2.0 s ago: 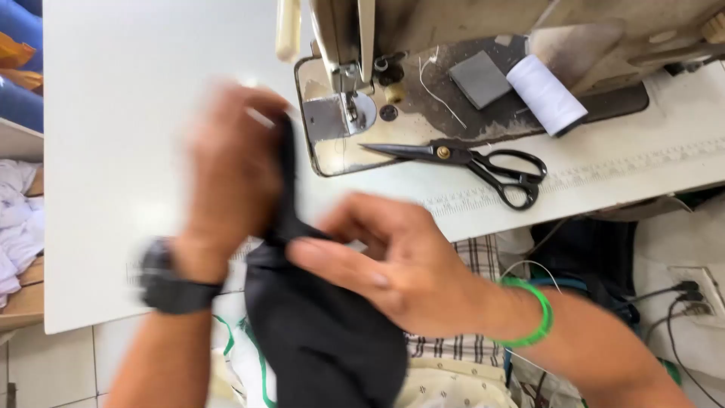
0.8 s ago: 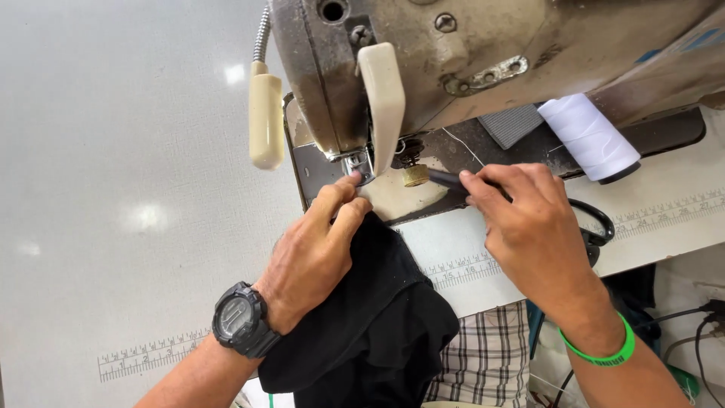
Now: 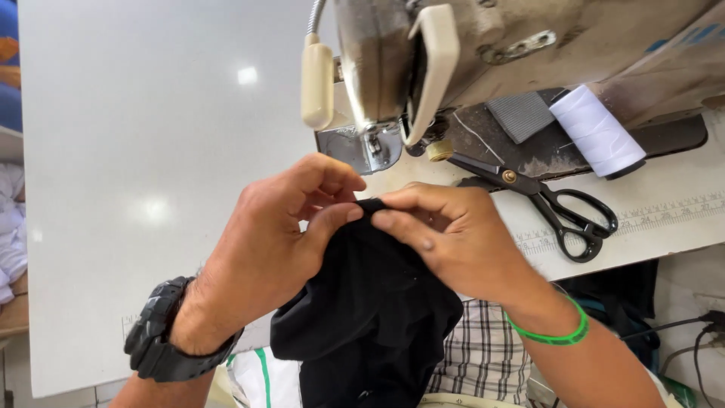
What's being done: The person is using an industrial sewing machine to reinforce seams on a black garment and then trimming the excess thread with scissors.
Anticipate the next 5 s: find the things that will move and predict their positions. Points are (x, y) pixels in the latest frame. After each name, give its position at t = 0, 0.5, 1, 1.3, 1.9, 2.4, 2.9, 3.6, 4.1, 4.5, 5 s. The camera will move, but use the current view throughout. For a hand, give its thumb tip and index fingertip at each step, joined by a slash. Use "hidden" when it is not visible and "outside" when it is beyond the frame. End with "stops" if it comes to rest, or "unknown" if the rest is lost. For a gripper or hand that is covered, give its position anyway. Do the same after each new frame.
black garment: (368, 306) (379, 336) (382, 342) (382, 341) (383, 336) (384, 332) (384, 316) (386, 313) (384, 308) (379, 295) (373, 271)
left hand: (351, 207)/(359, 190) (389, 252)/(398, 225) (401, 262)/(414, 249) (397, 260)/(399, 257) (389, 238)/(392, 250) (382, 227)/(382, 229) (384, 199)/(388, 197) (380, 190)/(379, 180) (376, 189)/(376, 185) (367, 164)/(353, 159) (361, 151)/(348, 148)
right hand: (377, 219)/(376, 220) (402, 256)/(405, 252) (420, 262)/(419, 250) (418, 257)/(418, 245) (405, 255)/(417, 247) (399, 239)/(405, 237) (397, 199)/(400, 201) (414, 221)/(409, 208) (406, 225)/(405, 201) (398, 203)/(407, 187) (391, 189)/(401, 171)

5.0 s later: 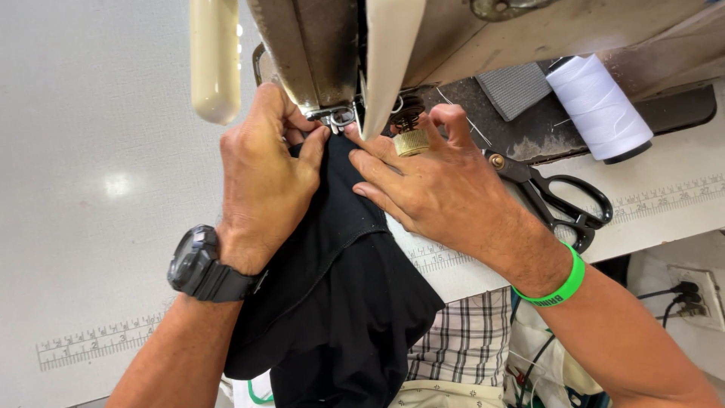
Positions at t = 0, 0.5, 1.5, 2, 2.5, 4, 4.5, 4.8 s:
black garment: (336, 278) (338, 277) (340, 290) (340, 285) (343, 283) (342, 316) (343, 323) (360, 368)
left hand: (319, 132)/(301, 131) (322, 134)/(303, 132) (359, 174)/(329, 132) (362, 173)/(332, 135) (361, 171)/(334, 130) (350, 217)/(353, 207) (344, 254)/(347, 249) (405, 263)/(400, 266)
right hand: (356, 180)/(367, 157) (358, 189)/(361, 154) (370, 206)/(367, 154) unknown

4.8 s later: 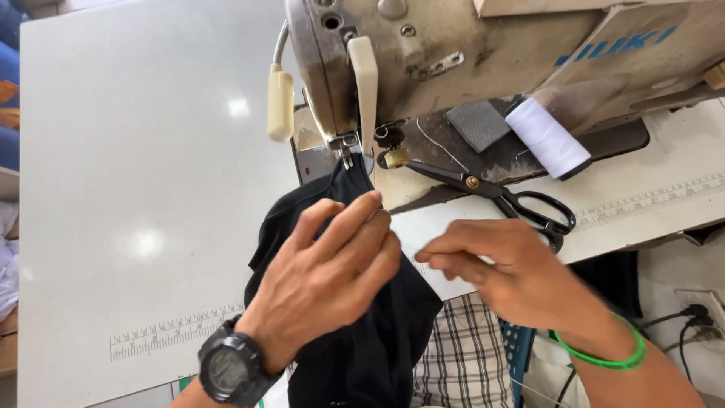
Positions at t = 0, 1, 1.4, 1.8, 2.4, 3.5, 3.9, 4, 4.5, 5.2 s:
black garment: (362, 317) (372, 309) (351, 294) (350, 303) (349, 285) stops
black tailor scissors: (494, 193) (494, 193) (528, 216) (486, 243) (540, 205) (530, 197) stops
left hand: (392, 239)/(389, 243) (381, 256)/(390, 254) (337, 211)/(329, 214) (337, 211)/(333, 214) (328, 166)/(331, 165) (330, 151)/(320, 189) (332, 150)/(322, 187) (330, 150)/(322, 186) (334, 156)/(328, 180) (332, 154)/(329, 181)
right hand: (433, 257)/(423, 259) (439, 260)/(428, 261) (449, 177)/(431, 152) (384, 243)/(412, 226) (469, 166)/(447, 134) (431, 187)/(448, 151) (420, 190)/(434, 155) (419, 190)/(432, 154) (417, 195)/(430, 160) (422, 197)/(434, 163)

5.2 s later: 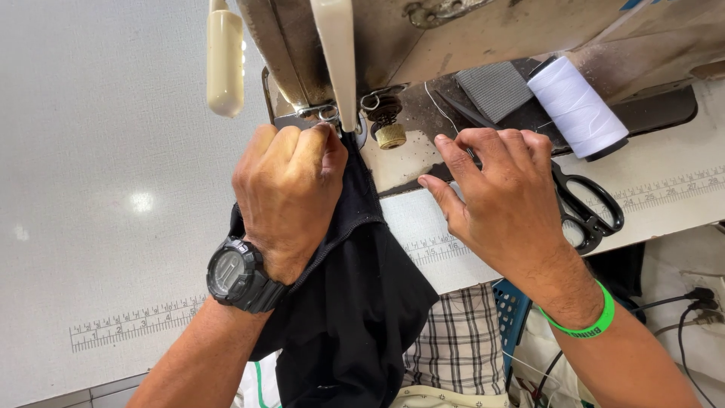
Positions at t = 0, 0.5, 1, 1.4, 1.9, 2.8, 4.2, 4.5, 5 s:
left hand: (319, 126)/(315, 160) (320, 124)/(311, 163) (322, 127)/(313, 158) (314, 131)/(320, 151) (327, 133)/(319, 144) (328, 134)/(321, 130) (322, 136)/(326, 140) (337, 144)/(334, 150) (340, 165)/(343, 172)
right hand: (425, 178)/(442, 139) (417, 181)/(431, 140) (347, 136)/(363, 154) (350, 143)/(347, 143) (355, 143)/(371, 159) (369, 125)/(375, 133) (341, 135)/(345, 133) (348, 138)/(354, 151) (345, 139)/(358, 156)

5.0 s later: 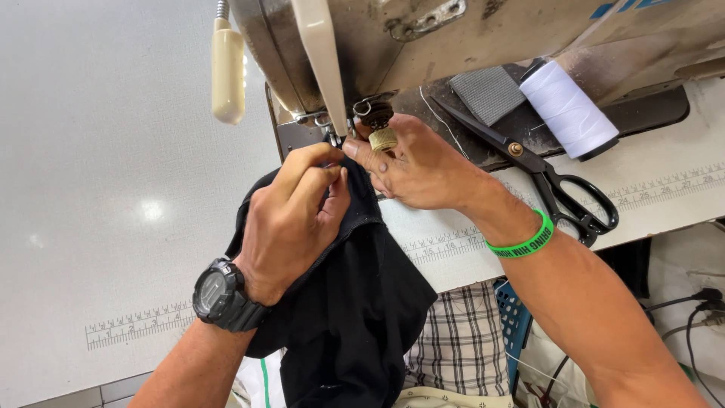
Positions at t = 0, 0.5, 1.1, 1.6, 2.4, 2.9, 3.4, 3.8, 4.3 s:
left hand: (339, 169)/(341, 175) (356, 187)/(327, 189) (345, 170)/(345, 175) (320, 140)/(315, 175) (312, 131)/(312, 166) (313, 132)/(311, 169) (311, 132)/(311, 169) (317, 130)/(313, 169) (313, 135)/(314, 161)
right hand: (344, 144)/(356, 160) (361, 151)/(377, 162) (369, 151)/(388, 163) (372, 157)/(364, 151) (356, 131)/(364, 137) (357, 133)/(365, 142) (356, 132)/(372, 146) (356, 134)/(371, 146) (349, 146)/(359, 143)

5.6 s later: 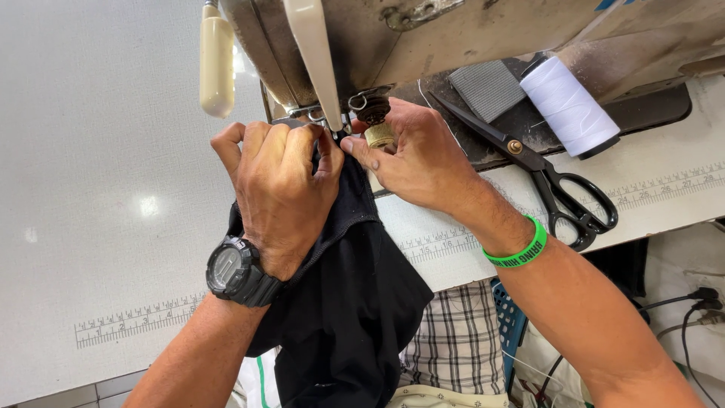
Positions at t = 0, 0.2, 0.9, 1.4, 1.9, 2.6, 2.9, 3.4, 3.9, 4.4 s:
black garment: (338, 278) (337, 277) (337, 277) (323, 288) (326, 301) (328, 290) (333, 294) (343, 303) (340, 302) (337, 289)
black tailor scissors: (532, 163) (532, 163) (532, 163) (532, 163) (532, 163) (532, 163) (566, 199) (522, 245) (557, 249) (548, 185)
left hand: (318, 127)/(313, 153) (314, 129)/(312, 155) (318, 126)/(311, 155) (298, 143)/(294, 156) (326, 177)/(327, 175) (320, 177)/(324, 174) (321, 180)/(320, 177) (362, 181)/(357, 187) (361, 175)/(356, 188) (318, 135)/(316, 138)
right hand: (349, 144)/(359, 139) (349, 144)/(359, 140) (350, 139)/(355, 133) (381, 123)/(370, 121) (345, 177)/(337, 149) (440, 135)/(452, 143) (471, 128)/(480, 111) (428, 209)/(453, 190) (430, 169)/(448, 144) (466, 148)/(438, 113)

